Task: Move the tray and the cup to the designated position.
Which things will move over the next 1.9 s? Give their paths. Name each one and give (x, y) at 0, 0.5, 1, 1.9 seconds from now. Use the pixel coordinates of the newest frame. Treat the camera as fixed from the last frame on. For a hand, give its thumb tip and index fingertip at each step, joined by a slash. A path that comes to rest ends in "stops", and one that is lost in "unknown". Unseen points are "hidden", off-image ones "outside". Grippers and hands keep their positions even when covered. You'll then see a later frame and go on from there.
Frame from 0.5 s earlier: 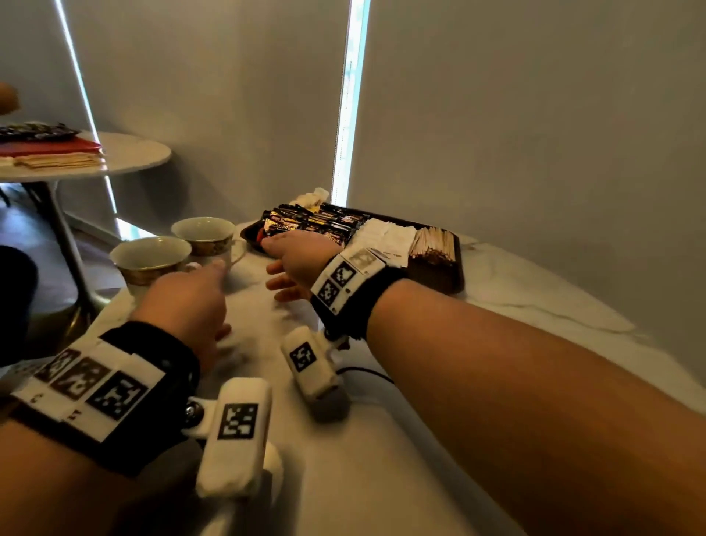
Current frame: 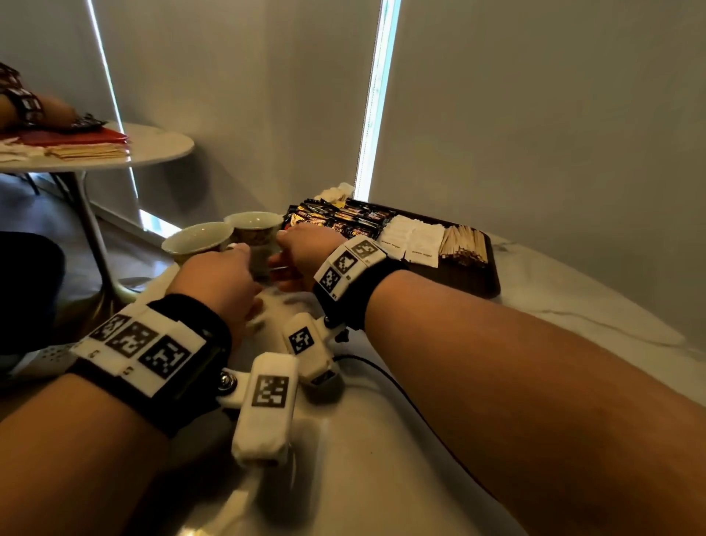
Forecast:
white teacup with patterned gold rim: (199, 245) (417, 147) (570, 236) (563, 259)
white teacup with patterned gold rim: (254, 235) (572, 216) (645, 274) (614, 277)
left hand: (243, 245)/(255, 256) (417, 166)/(432, 180) (546, 248)/(558, 257) (556, 271)/(532, 260)
right hand: (277, 237)/(270, 249) (589, 227)/(574, 235) (636, 279)/(616, 278) (605, 289)/(601, 288)

